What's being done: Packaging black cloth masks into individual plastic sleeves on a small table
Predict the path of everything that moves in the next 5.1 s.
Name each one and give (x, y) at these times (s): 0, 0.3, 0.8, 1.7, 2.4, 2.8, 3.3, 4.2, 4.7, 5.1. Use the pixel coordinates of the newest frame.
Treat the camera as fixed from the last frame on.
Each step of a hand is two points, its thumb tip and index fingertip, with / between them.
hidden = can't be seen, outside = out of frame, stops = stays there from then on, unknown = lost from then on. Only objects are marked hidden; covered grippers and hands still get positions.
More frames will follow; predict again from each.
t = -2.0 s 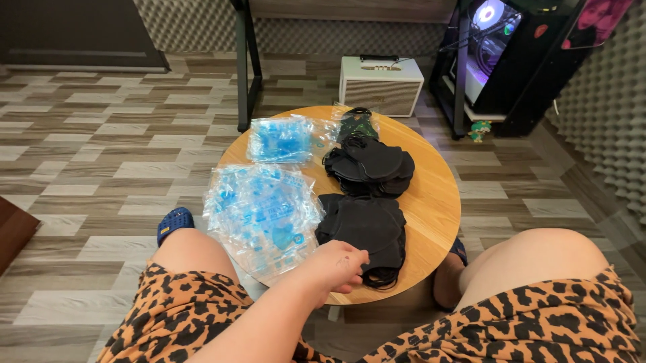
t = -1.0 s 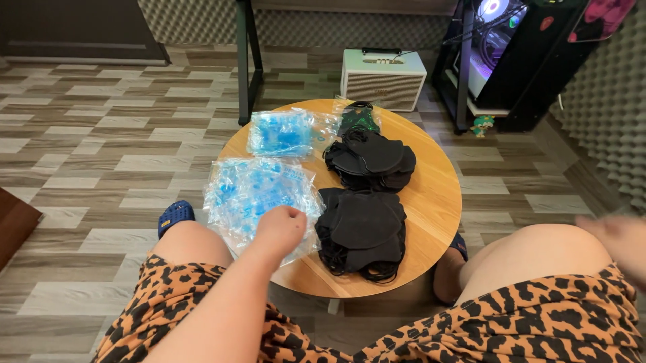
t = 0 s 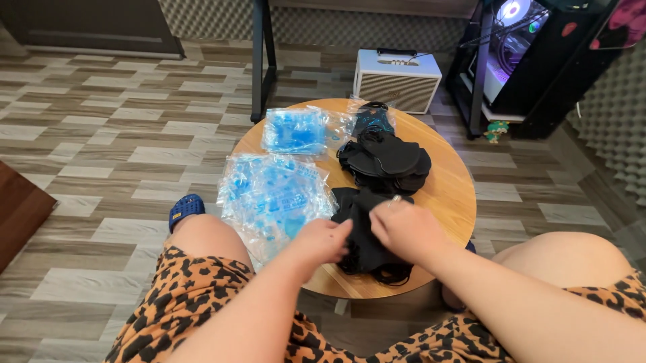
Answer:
stack of black cloth masks: (363, 222) (356, 192) (356, 255) (350, 242) (346, 236) (306, 207) (275, 192) (299, 181) (372, 222) (371, 220)
loose bunch of black cloth masks: (391, 156) (391, 156) (391, 156) (391, 156) (384, 156) (378, 142) (374, 200) stops
left hand: (352, 221)/(344, 237) (362, 192)/(361, 208) (358, 232)/(344, 243) (334, 218)/(334, 226) (332, 214)/(333, 223) (294, 196)/(298, 201) (256, 185)/(256, 189) (286, 166)/(287, 178) (358, 187)/(356, 201) (348, 177)/(358, 199)
right hand: (373, 219)/(379, 222) (364, 209)/(356, 208) (359, 219)/(360, 211) (392, 181)/(392, 156) (387, 200)/(386, 179) (399, 199)/(391, 169) (435, 238)/(416, 228) (396, 188)/(403, 176) (392, 191)/(392, 175) (380, 196)/(381, 187)

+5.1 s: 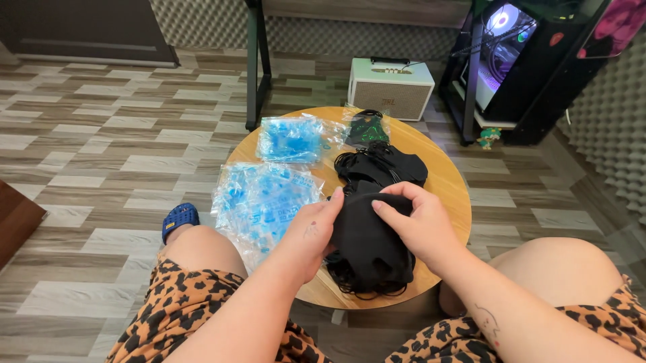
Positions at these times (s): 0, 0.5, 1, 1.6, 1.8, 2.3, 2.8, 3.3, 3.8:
stack of black cloth masks: (368, 230) (371, 259) (379, 222) (381, 220) (381, 220) (375, 237) (313, 200) (316, 209) (324, 211)
left hand: (345, 187)/(355, 209) (358, 209)/(360, 229) (346, 190)/(351, 183) (350, 188)/(353, 179) (350, 185)/(355, 181) (364, 190)/(375, 183) (286, 167)/(305, 159) (287, 180)/(301, 168) (297, 175)/(316, 169)
right hand: (377, 206)/(378, 196) (365, 228)/(371, 219) (382, 198)/(389, 196) (380, 196)/(389, 182) (377, 199)/(381, 184) (371, 204)/(373, 187) (398, 200)/(405, 200) (391, 215)/(409, 202) (402, 194)/(390, 162)

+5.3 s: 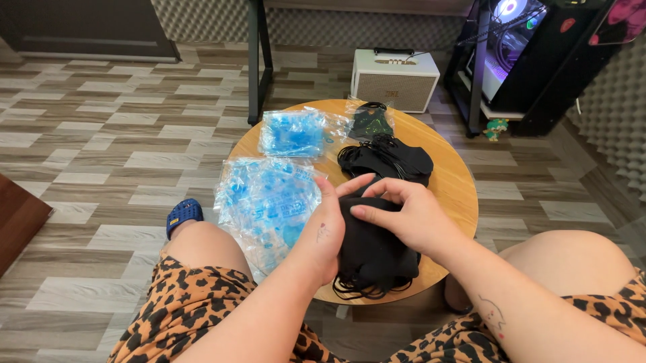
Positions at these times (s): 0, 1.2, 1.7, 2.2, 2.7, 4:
stack of black cloth masks: (369, 240) (364, 226) (361, 227) (338, 220) (336, 220) (356, 231)
left hand: (307, 178)/(371, 183) (334, 179)/(355, 185) (333, 177)/(348, 187) (308, 178)/(321, 190) (298, 178)/(315, 190) (327, 173)/(355, 189)
right hand: (354, 211)/(361, 201) (383, 180)/(377, 190) (371, 183)/(378, 184) (392, 205)/(412, 192) (391, 193)/(402, 186) (353, 202)/(355, 194)

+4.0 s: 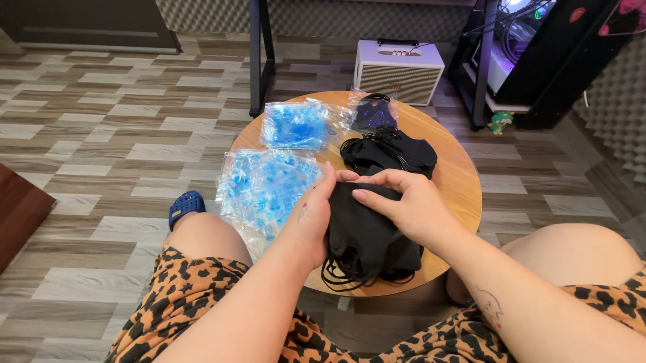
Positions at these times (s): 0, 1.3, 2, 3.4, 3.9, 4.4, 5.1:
stack of black cloth masks: (359, 224) (351, 212) (333, 208) (320, 208) (328, 207) (352, 207) (352, 216)
left hand: (331, 165)/(359, 181) (305, 157)/(324, 182) (287, 163)/(305, 183) (268, 171)/(288, 184) (281, 164)/(303, 179) (281, 152)/(346, 151) (274, 149)/(352, 166)
right hand: (357, 195)/(359, 186) (384, 167)/(370, 183) (393, 207)/(405, 185) (401, 182)/(411, 176) (422, 154)/(417, 140) (358, 172)/(368, 170) (353, 186)/(368, 168)

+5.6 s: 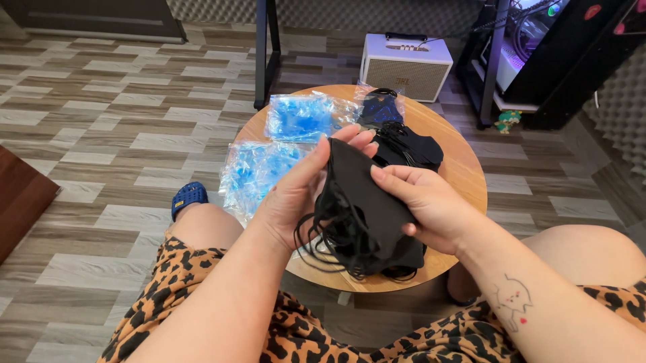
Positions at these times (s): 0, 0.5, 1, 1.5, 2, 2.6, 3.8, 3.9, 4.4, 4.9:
stack of black cloth masks: (363, 202) (362, 208) (353, 190) (365, 195) (320, 175) (316, 187) (361, 205) (359, 205) (361, 213) (360, 211)
left hand: (321, 136)/(357, 130) (336, 142)/(358, 147) (326, 142)/(336, 141) (338, 139)/(350, 141) (284, 138)/(298, 133) (278, 155)/(294, 151) (296, 146)/(354, 147) (288, 147)/(354, 148) (285, 146)/(352, 161) (335, 147)/(349, 160)
right hand: (374, 170)/(367, 188) (364, 181)/(366, 199) (381, 158)/(376, 151) (403, 142)/(391, 141) (411, 167)/(416, 171) (390, 213)/(411, 179) (360, 175)/(369, 170) (361, 175)/(369, 171) (359, 182)/(368, 174) (355, 177)/(381, 156)

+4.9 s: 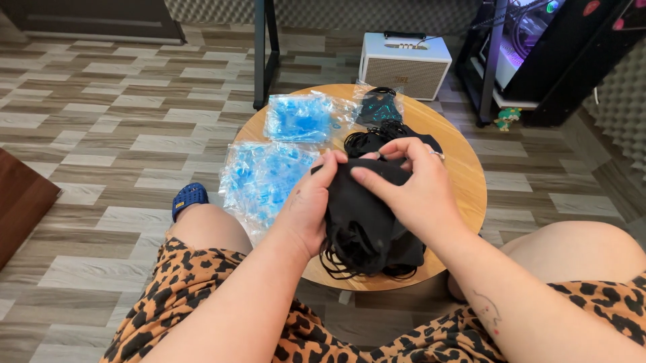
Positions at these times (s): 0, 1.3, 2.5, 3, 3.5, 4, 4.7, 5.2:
stack of black cloth masks: (359, 210) (337, 198) (330, 200) (336, 203) (351, 206) (356, 207) (355, 192) (362, 195)
left hand: (333, 146)/(348, 159) (309, 151)/(319, 157) (298, 159)/(311, 166) (288, 150)/(321, 166) (285, 143)/(344, 158) (338, 149)/(354, 157) (309, 121)/(338, 135) (331, 134)/(348, 147)
right hand: (354, 175)/(380, 155) (395, 179)/(416, 174) (392, 174)/(400, 173) (400, 147)/(397, 127) (350, 171)/(355, 156) (350, 171)/(361, 159) (373, 154)/(371, 159) (384, 145)/(374, 144)

